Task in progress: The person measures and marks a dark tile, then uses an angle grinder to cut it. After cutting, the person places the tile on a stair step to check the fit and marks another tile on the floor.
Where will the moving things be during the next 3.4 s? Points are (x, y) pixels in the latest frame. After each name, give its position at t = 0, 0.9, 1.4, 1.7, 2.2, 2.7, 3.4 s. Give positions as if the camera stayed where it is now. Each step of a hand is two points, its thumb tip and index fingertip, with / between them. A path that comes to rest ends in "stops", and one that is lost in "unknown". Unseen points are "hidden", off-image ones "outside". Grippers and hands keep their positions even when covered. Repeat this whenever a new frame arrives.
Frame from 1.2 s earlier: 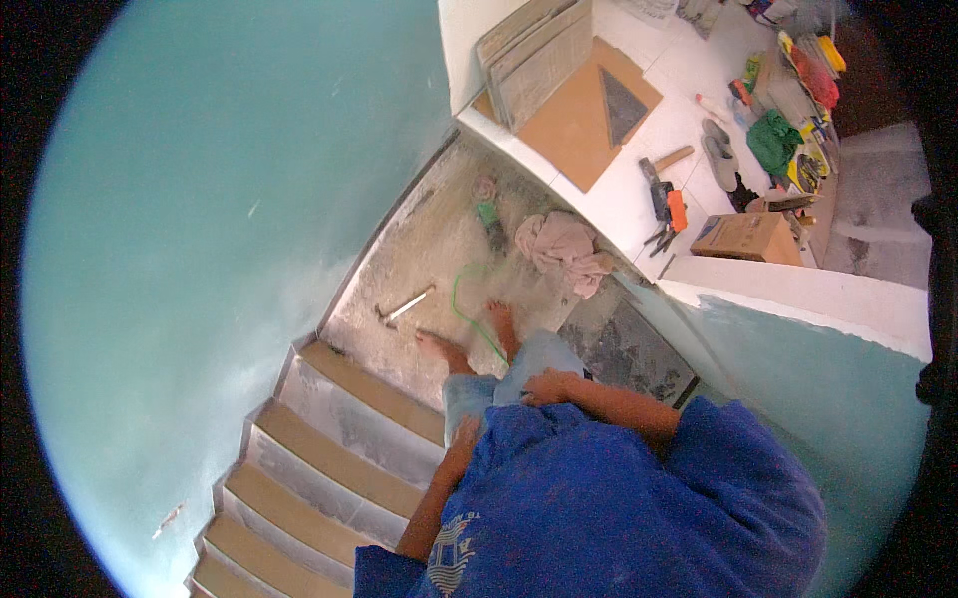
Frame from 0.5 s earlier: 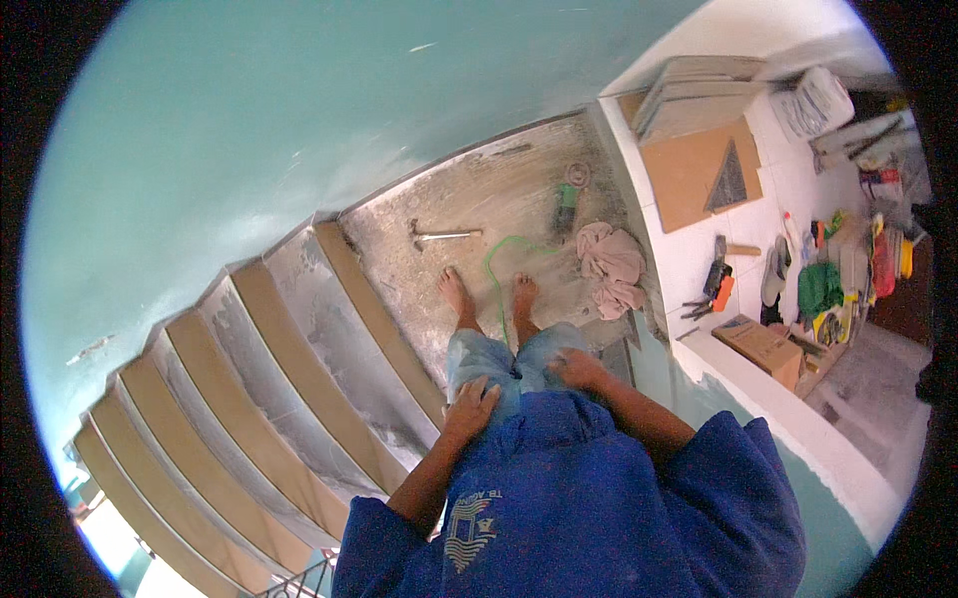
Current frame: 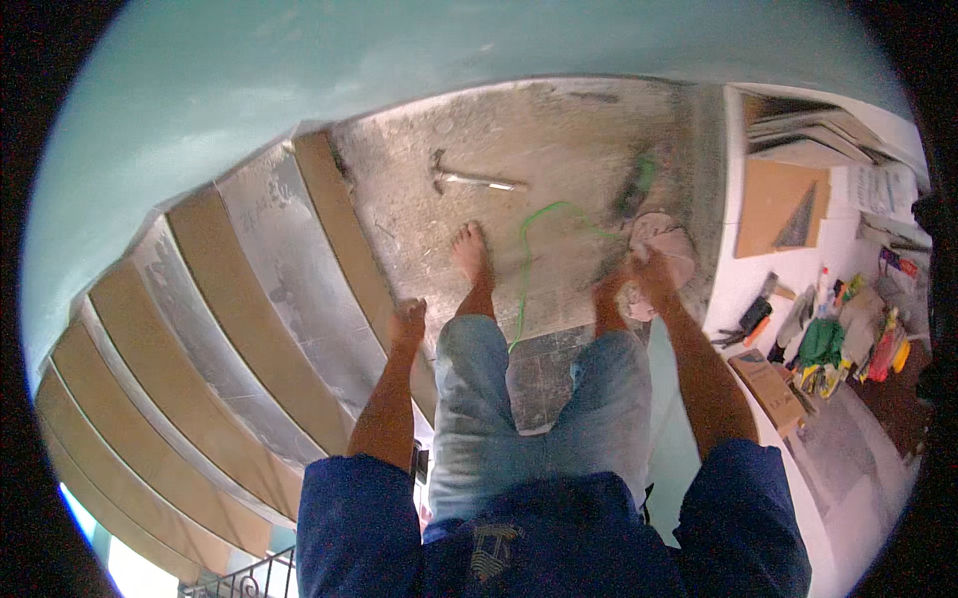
claw hammer with steel handle: (474, 179) (474, 179) (474, 179) (443, 194) (647, 219) (772, 206) (766, 200)
flat metal chisel: (594, 97) (597, 92) (578, 162) (734, 223) (752, 222) stops
left hand: (416, 309)/(416, 299) (377, 247)/(370, 246) (456, 204)/(453, 206) (422, 194)/(415, 202) (575, 237)/(560, 236) (741, 194)/(732, 180) (741, 191)/(739, 170)
right hand: (629, 258)/(641, 244) (610, 101)/(611, 85) (582, 178)/(591, 169) (728, 229)/(729, 236) (728, 238)/(737, 240) (662, 346)/(659, 338) (669, 342)/(662, 338)

